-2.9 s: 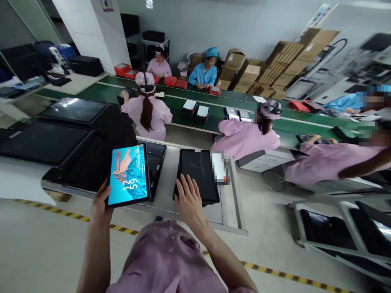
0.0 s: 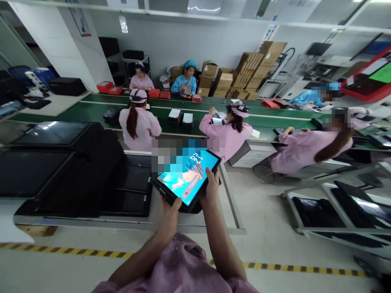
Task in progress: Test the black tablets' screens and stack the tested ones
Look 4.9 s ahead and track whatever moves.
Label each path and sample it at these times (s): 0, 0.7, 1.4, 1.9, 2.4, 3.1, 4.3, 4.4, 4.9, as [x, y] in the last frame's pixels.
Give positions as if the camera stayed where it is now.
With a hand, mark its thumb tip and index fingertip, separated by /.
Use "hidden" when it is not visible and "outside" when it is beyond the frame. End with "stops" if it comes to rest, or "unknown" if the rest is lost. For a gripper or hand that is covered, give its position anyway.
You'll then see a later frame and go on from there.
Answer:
left hand: [178, 196]/[166, 184] [185, 203]/[188, 216] [168, 175]/[174, 171] [167, 172]/[172, 170] [163, 179]/[171, 179] [170, 198]/[171, 183] [166, 191]/[171, 185] [166, 189]/[171, 183] [169, 194]/[170, 183]
right hand: [207, 167]/[209, 161] [205, 161]/[201, 162] unknown

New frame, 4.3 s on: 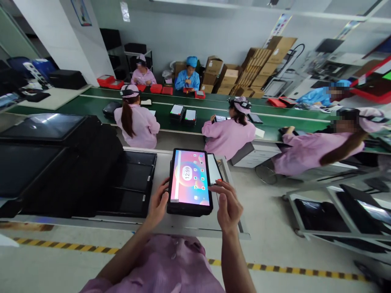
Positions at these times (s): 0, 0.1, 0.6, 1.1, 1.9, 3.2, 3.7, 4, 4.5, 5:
left hand: [166, 191]/[172, 184] [166, 190]/[172, 183] [169, 195]/[171, 183] [169, 197]/[169, 184] [181, 208]/[168, 182] [169, 186]/[172, 179] [177, 188]/[171, 172] [184, 193]/[171, 171] [174, 185]/[171, 173] [164, 191]/[170, 180]
right hand: [223, 195]/[211, 189] [221, 202]/[208, 194] [217, 206]/[212, 193] [208, 203]/[215, 185] [193, 207]/[213, 182] [203, 156]/[194, 153] [204, 173]/[191, 168] [199, 195]/[185, 187] [205, 157]/[196, 155] [203, 156]/[194, 155]

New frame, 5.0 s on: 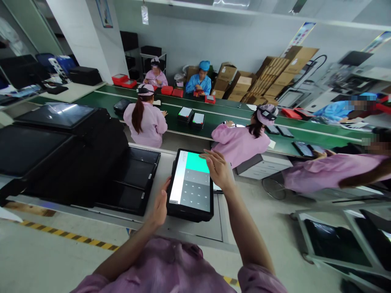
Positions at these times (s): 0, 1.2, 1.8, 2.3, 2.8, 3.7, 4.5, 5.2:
black tablet: [191, 181] [191, 182] [191, 182] [191, 182] [192, 182] [191, 181] [193, 177] [197, 161]
left hand: [163, 190]/[171, 180] [167, 197]/[171, 183] [168, 203]/[172, 187] [167, 204]/[172, 185] [167, 204]/[172, 187] [167, 205]/[171, 184] [174, 212]/[171, 183] [175, 190]/[169, 171]
right hand: [208, 158]/[198, 157] [211, 165]/[205, 160] [207, 166]/[200, 164] [211, 164]/[206, 162] [214, 165]/[209, 165] [214, 164]/[210, 161] [221, 153]/[219, 141] [239, 145]/[230, 128]

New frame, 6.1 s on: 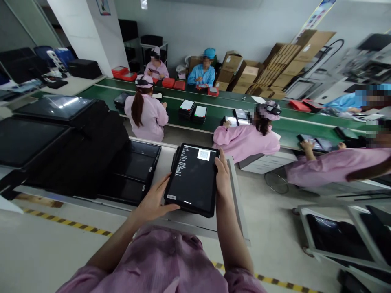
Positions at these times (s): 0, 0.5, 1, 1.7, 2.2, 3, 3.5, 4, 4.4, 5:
black tablet: [192, 178] [192, 178] [192, 179] [193, 179] [192, 178] [236, 160] [225, 164] [216, 167] stops
left hand: [177, 205]/[173, 175] [179, 207]/[171, 175] [179, 208]/[169, 177] [179, 208]/[171, 178] [177, 206]/[170, 177] [175, 177]/[173, 167] [173, 178]/[171, 170] [173, 177]/[172, 170] [175, 176]/[175, 167] [176, 175]/[178, 165]
right hand: [215, 158]/[218, 148] [211, 161]/[218, 149] [214, 161]/[209, 154] [211, 168]/[202, 163] [218, 169]/[211, 161] [248, 162]/[243, 161] unknown

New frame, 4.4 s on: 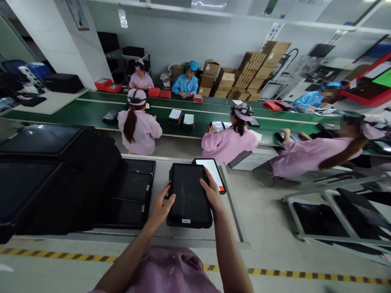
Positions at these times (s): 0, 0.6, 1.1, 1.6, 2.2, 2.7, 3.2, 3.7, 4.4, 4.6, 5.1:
left hand: [174, 194]/[172, 183] [174, 193]/[175, 182] [173, 192]/[172, 181] [168, 191]/[170, 185] [178, 228]/[168, 196] [177, 224]/[168, 197] [176, 224]/[167, 197] [166, 204]/[168, 202] [169, 190]/[171, 186] [170, 187]/[172, 182] [172, 210]/[168, 189]
right hand: [200, 179]/[203, 167] [202, 178]/[203, 170] [203, 184]/[205, 174] [192, 195]/[204, 176] [200, 208]/[212, 189] [191, 224]/[209, 197] [195, 231]/[201, 214] [194, 225]/[186, 216] [195, 224]/[191, 212] [187, 219]/[184, 206] [202, 224]/[195, 215]

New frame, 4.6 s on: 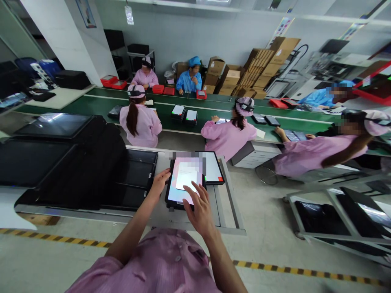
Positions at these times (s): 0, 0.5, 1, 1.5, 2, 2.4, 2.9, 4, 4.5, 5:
left hand: [172, 173]/[173, 169] [172, 193]/[170, 176] [173, 195]/[172, 178] [170, 190]/[172, 179] [170, 186]/[172, 179] [171, 175]/[173, 172] [173, 174]/[174, 170] unknown
right hand: [185, 199]/[183, 187] [200, 204]/[193, 195] [200, 204]/[193, 197] [202, 194]/[198, 186] [204, 178]/[200, 172] [198, 174]/[192, 171] [199, 175]/[194, 173] [199, 179]/[195, 173] [192, 188]/[187, 180] [193, 188]/[189, 181]

